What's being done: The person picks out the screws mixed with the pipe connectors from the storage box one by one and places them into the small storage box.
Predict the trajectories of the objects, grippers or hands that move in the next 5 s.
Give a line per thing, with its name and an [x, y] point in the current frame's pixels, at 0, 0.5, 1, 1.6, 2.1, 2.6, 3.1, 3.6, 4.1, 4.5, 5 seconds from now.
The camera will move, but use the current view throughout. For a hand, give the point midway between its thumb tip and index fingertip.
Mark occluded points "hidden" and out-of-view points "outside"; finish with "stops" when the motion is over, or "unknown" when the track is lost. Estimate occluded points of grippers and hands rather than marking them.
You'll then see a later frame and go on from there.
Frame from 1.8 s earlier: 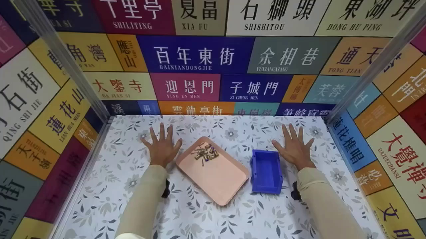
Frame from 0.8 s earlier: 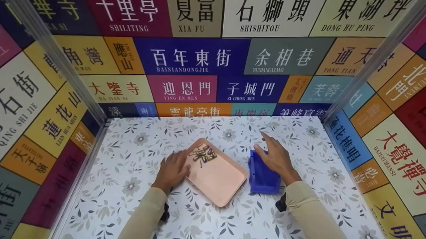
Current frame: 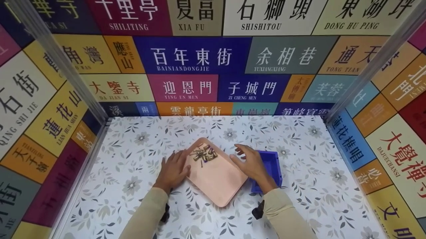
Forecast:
small dark screw: [202, 163] [202, 163] [202, 163] [202, 163] hidden hidden hidden hidden hidden [207, 155] [222, 146]
right hand: [236, 147] [221, 149] [214, 146] [206, 151] [204, 156] [204, 159] [204, 160] [204, 160] [206, 158] [209, 153] [223, 144]

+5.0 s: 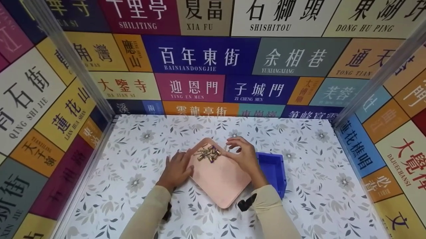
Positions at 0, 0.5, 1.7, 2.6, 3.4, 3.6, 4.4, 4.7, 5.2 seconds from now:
small dark screw: [226, 147] [242, 144] [276, 147] [279, 154] [278, 155] [278, 155] [277, 156] hidden hidden
right hand: [228, 145] [245, 141] [273, 146] [278, 152] [278, 153] [278, 153] [277, 153] [270, 152] [257, 148]

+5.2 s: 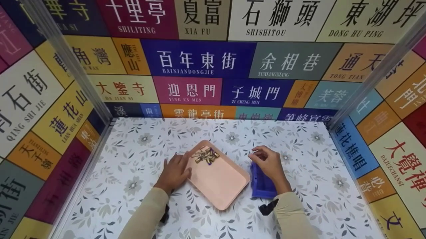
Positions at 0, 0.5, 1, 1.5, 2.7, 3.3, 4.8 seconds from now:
right hand: [254, 150] [242, 144] [230, 140] [216, 142] [200, 149] [199, 153] [204, 155]

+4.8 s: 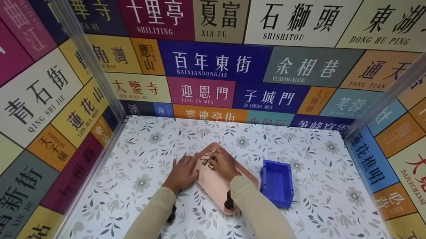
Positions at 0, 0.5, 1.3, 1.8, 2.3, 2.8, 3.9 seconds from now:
small metal screw: hidden hidden hidden hidden [217, 149] [234, 146] [272, 160]
right hand: [213, 157] [214, 156] [212, 152] [214, 150] [223, 148] [237, 144] [277, 158]

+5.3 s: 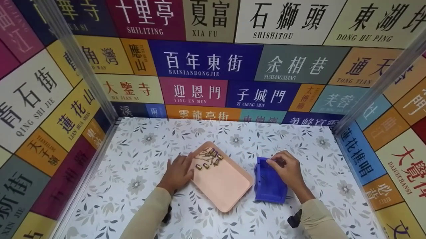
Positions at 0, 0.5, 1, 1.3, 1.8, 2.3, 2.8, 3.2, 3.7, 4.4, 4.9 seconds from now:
right hand: [273, 158] [274, 158] [273, 158] [270, 157] [249, 154] [230, 149] [219, 145] [213, 151] [213, 154] stops

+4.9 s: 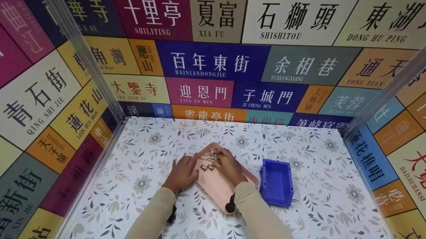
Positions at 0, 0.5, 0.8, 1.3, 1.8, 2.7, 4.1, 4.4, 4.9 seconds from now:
small metal screw: hidden hidden hidden hidden [216, 156] [235, 142] [285, 155] [286, 160] [285, 161]
right hand: [219, 159] [220, 158] [221, 158] [218, 157] [219, 155] [238, 142] [288, 156] [289, 160] [288, 161]

